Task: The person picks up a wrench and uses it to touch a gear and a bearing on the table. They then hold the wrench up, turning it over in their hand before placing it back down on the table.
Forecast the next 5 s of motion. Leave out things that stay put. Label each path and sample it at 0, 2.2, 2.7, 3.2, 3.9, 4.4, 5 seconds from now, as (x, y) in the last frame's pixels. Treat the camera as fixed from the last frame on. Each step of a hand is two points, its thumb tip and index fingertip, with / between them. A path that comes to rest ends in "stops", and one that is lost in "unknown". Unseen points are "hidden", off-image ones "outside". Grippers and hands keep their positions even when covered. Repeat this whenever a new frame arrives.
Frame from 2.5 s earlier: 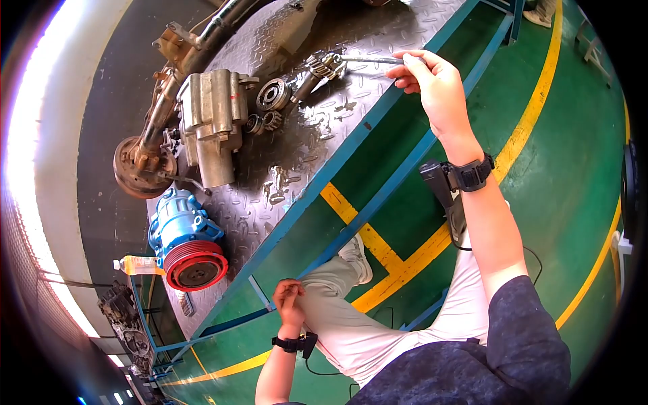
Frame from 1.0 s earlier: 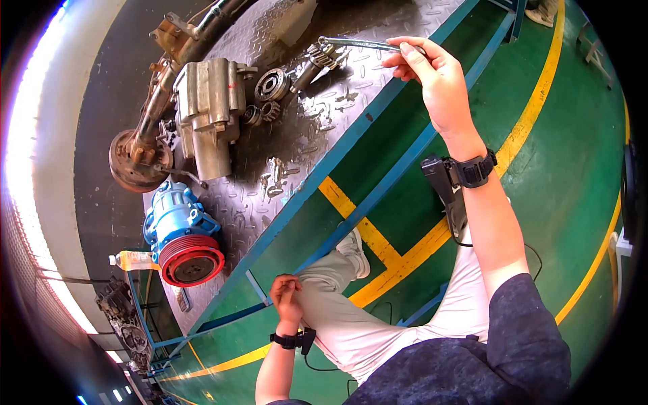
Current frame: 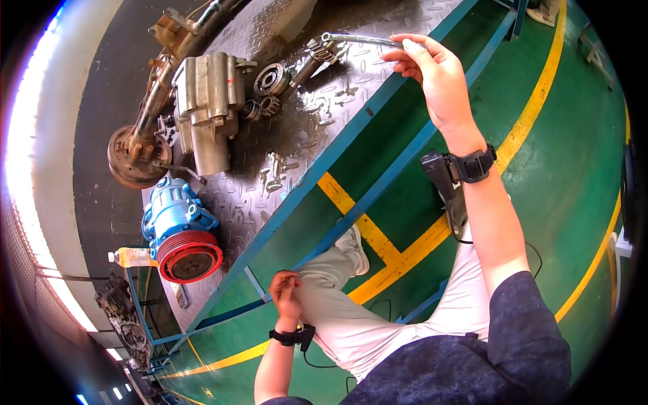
right hand: (414, 44)/(395, 40) (415, 42)/(398, 38) (400, 49)/(391, 43) (415, 42)/(399, 44) stops

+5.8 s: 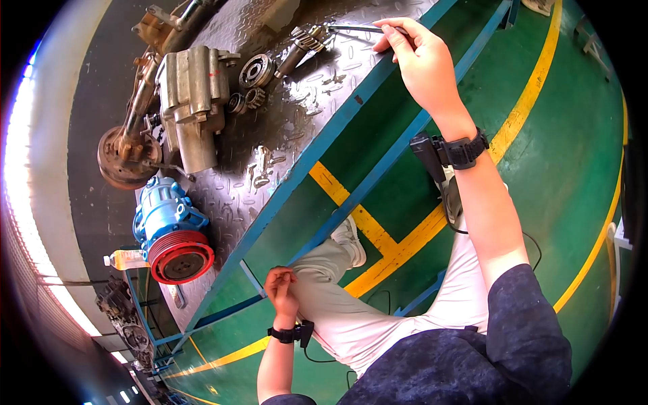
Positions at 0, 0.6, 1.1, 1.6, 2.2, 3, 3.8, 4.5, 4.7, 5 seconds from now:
silver ring wrench: (366, 29) (372, 24) (360, 20) (358, 22) (365, 14) (368, 31) (359, 23) stops
right hand: (389, 30)/(380, 25) (411, 23)/(394, 21) (403, 20)/(384, 18) (399, 21)/(380, 16) (409, 18)/(388, 12) (406, 25)/(389, 27) (402, 22)/(382, 17) stops

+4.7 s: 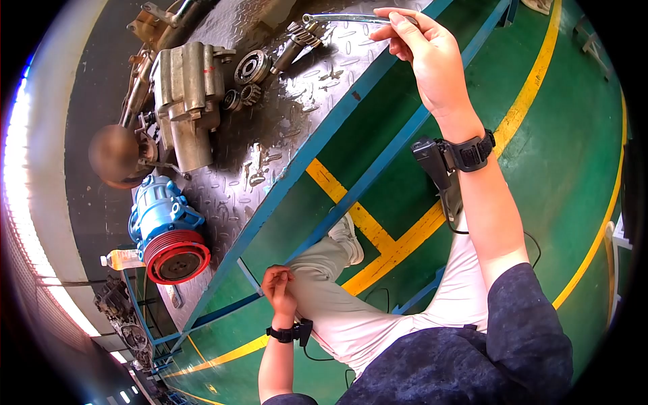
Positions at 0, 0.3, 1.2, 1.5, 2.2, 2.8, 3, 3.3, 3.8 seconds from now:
silver ring wrench: (357, 17) (358, 16) (360, 13) (372, 12) (364, 25) (370, 16) (366, 11) (360, 15) (357, 18)

